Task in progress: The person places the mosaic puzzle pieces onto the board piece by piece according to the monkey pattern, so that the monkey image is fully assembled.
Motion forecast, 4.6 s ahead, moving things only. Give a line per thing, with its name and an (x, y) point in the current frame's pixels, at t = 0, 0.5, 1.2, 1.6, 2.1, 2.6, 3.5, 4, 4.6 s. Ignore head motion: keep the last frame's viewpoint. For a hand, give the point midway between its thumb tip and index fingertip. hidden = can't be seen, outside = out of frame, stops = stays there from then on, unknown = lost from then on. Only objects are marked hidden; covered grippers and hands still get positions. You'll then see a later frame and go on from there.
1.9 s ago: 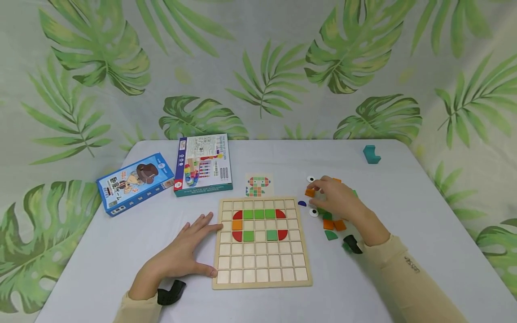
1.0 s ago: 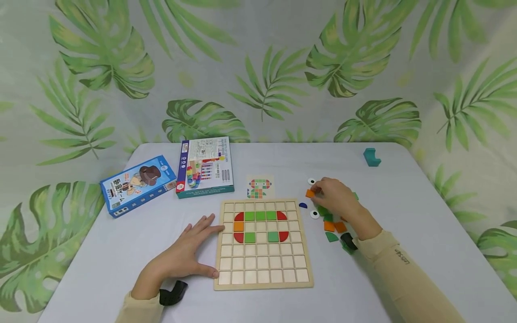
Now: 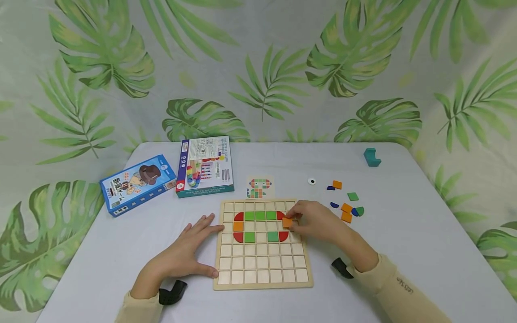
round white eye piece: (312, 181) (312, 181) (312, 181) (312, 181) (312, 181) (313, 182) (309, 186) (302, 190) (265, 215)
right hand: (292, 222) (290, 225) (288, 225) (292, 215) (314, 183) (314, 183) (312, 188) (305, 192) (270, 218)

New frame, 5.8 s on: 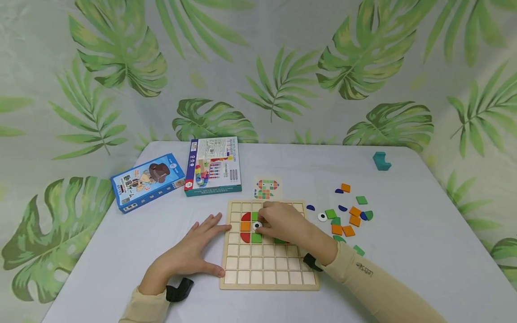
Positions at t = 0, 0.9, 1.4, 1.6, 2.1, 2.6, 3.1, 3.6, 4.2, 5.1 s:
round white eye piece: (322, 216) (322, 216) (322, 216) (322, 217) (322, 215) (317, 215) (317, 215) (290, 222) (280, 226) (278, 226)
right hand: (262, 228) (281, 214) (317, 210) (322, 214) (322, 217) (319, 217) (319, 217) (294, 223) (282, 226) (288, 219)

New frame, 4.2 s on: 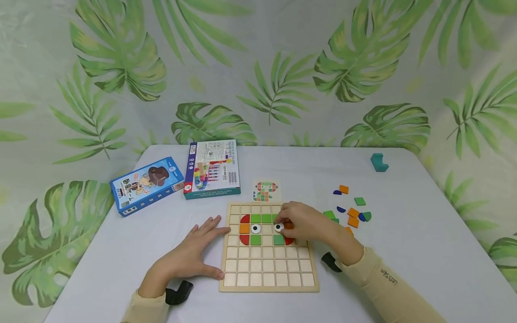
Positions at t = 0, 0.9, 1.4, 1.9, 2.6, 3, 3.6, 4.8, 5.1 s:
blue semicircle piece: (309, 209) (309, 209) (309, 209) (309, 209) (311, 208) (311, 207) (303, 206) (238, 226) (235, 227)
right hand: (281, 228) (287, 221) (320, 197) (312, 210) (312, 207) (314, 210) (307, 208) (242, 227) (240, 229)

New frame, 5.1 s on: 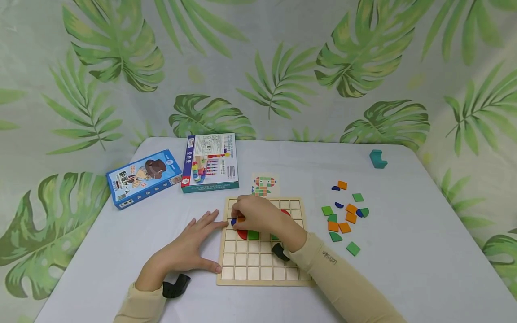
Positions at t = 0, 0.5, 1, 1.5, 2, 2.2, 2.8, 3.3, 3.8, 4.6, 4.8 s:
blue semicircle piece: (335, 188) (335, 188) (335, 188) (335, 188) (335, 189) (335, 189) (334, 192) (332, 195) (333, 200) (325, 199) (314, 209)
right hand: (238, 223) (238, 224) (239, 221) (272, 208) (329, 192) (337, 191) (334, 194) (331, 198) (334, 201) (324, 203) (314, 211)

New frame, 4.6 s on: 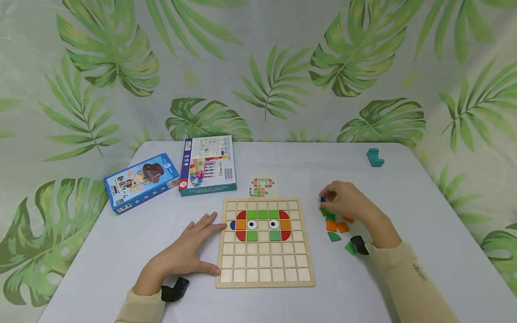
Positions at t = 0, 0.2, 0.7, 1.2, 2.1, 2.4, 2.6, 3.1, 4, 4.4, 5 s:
blue semicircle piece: (322, 199) (311, 209) (297, 222) stops
orange square tile: (349, 208) (349, 208) (349, 208) (349, 208) (349, 208) (349, 208) (349, 208) (349, 208) (347, 207) (348, 204) (311, 221)
right hand: (322, 202) (312, 212) (298, 225) (300, 223) (298, 223) (307, 225) (311, 227) (350, 207) (348, 207) (348, 206) (314, 222)

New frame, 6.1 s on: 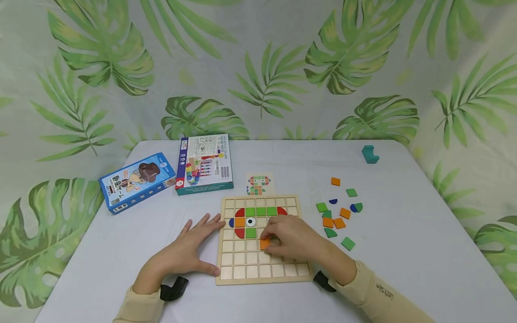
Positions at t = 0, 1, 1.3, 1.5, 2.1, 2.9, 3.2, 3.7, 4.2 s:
orange square tile: (335, 181) (335, 181) (335, 181) (335, 181) (335, 181) (336, 182) (336, 181) (333, 184) (312, 192)
right hand: (267, 244) (265, 243) (270, 238) (282, 227) (331, 181) (341, 183) (341, 183) (338, 185) (319, 195)

